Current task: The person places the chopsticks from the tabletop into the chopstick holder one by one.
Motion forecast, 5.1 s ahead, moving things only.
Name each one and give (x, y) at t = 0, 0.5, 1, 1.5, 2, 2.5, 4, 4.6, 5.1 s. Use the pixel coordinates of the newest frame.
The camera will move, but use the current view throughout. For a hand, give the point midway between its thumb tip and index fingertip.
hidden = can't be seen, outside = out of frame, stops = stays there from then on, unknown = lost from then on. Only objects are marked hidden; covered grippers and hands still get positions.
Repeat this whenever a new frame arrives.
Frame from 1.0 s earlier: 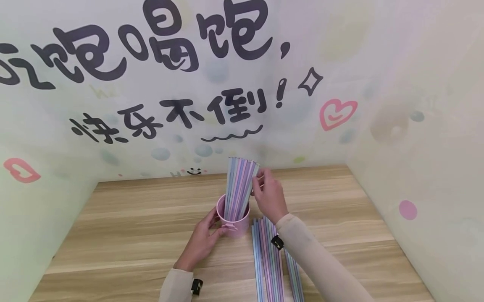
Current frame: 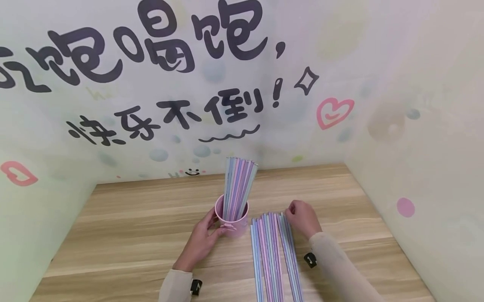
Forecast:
light blue chopstick: (294, 257) (295, 259) (298, 259) (298, 248) (285, 209) (272, 177) (246, 195) hidden hidden
right hand: (286, 213) (290, 227) (291, 230) (296, 212) (295, 179) (293, 154) (253, 178) (279, 202) (287, 221)

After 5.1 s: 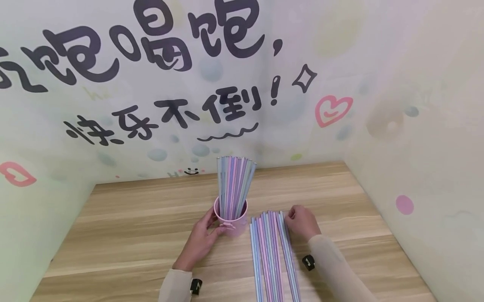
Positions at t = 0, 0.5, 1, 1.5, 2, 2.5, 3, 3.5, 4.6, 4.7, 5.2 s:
purple chopstick: (292, 257) (293, 257) (295, 256) (288, 228) (280, 186) (260, 182) (248, 191) (245, 193) hidden hidden hidden
right hand: (286, 219) (287, 226) (288, 225) (289, 196) (293, 160) (273, 159) (254, 173) (249, 176) (282, 208) (283, 213) (286, 226)

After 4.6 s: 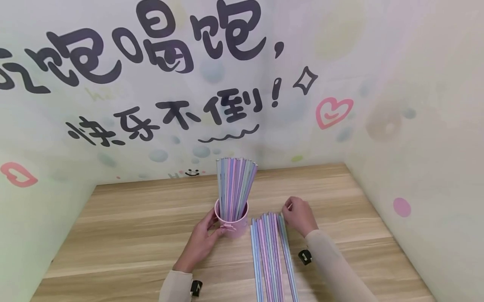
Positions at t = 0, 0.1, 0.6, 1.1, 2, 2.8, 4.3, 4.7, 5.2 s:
pale green chopstick: (290, 257) (290, 257) (292, 257) (297, 255) (278, 180) (257, 184) hidden hidden hidden
right hand: (283, 209) (284, 215) (286, 227) (289, 223) (296, 156) (265, 167) (265, 195) (282, 224) (282, 226)

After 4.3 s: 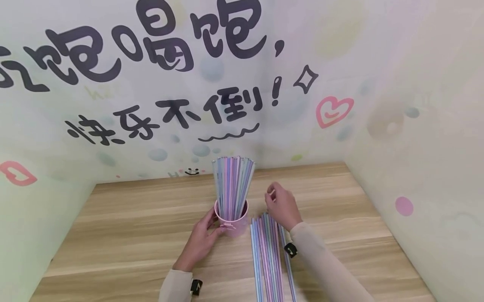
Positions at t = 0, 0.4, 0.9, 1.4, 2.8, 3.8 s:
light blue chopstick: (289, 260) (289, 260) (289, 259) (291, 259) (272, 177) (250, 191)
right hand: (265, 194) (282, 223) (282, 225) (285, 228) (287, 151) (255, 174)

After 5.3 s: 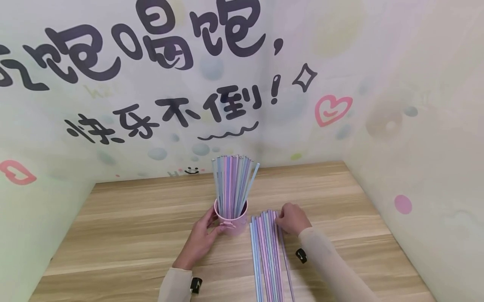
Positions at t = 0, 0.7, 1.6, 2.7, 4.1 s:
purple chopstick: (286, 257) (290, 255) (275, 182) (252, 184) (247, 189)
right hand: (278, 222) (281, 226) (279, 163) (257, 170) (273, 216)

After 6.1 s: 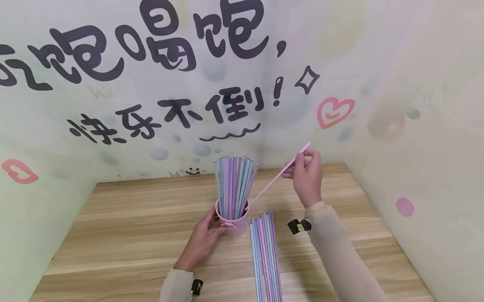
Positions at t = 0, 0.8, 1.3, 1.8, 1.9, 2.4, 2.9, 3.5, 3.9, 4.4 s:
pink chopstick: (278, 176) (253, 189) (249, 192) stops
purple chopstick: hidden hidden hidden hidden hidden (277, 257) (277, 257) (279, 247) (275, 208) (271, 176)
right hand: (297, 153) (259, 173) (252, 178) (263, 186) (267, 192) (273, 223) (275, 227) (276, 215) (280, 186) (282, 157)

